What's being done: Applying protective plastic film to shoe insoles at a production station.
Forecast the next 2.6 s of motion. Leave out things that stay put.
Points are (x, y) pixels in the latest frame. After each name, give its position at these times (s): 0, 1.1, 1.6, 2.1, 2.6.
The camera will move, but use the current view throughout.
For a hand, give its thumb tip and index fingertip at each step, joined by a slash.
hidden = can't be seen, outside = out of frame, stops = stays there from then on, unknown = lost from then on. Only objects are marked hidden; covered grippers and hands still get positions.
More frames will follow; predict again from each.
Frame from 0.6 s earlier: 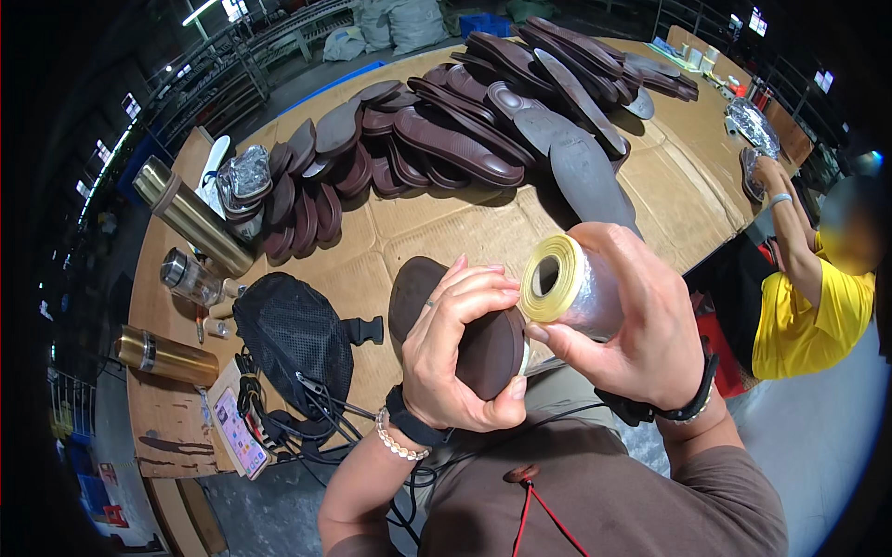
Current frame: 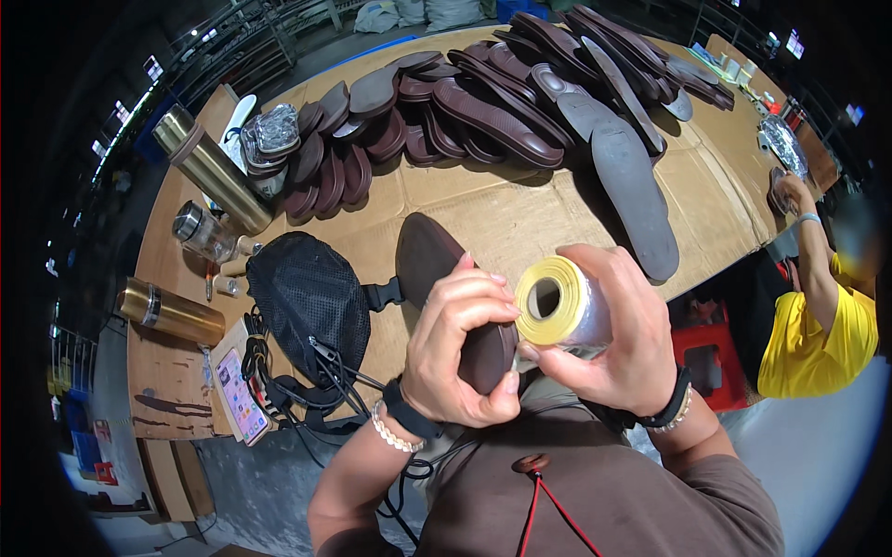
dark brown insole stack: (459, 302) (490, 195) (477, 186) stops
roll of clear plastic film with yellow edge: (566, 304) (565, 208) (555, 183) (563, 171) (558, 175)
left hand: (516, 369)/(508, 307) (515, 248)/(515, 175) (508, 237)/(494, 154) (515, 246)/(500, 163) (514, 247)/(504, 166)
right hand: (532, 342)/(564, 256) (541, 238)/(568, 178) (528, 223)/(554, 150) (530, 203)/(566, 142) (529, 205)/(563, 149)

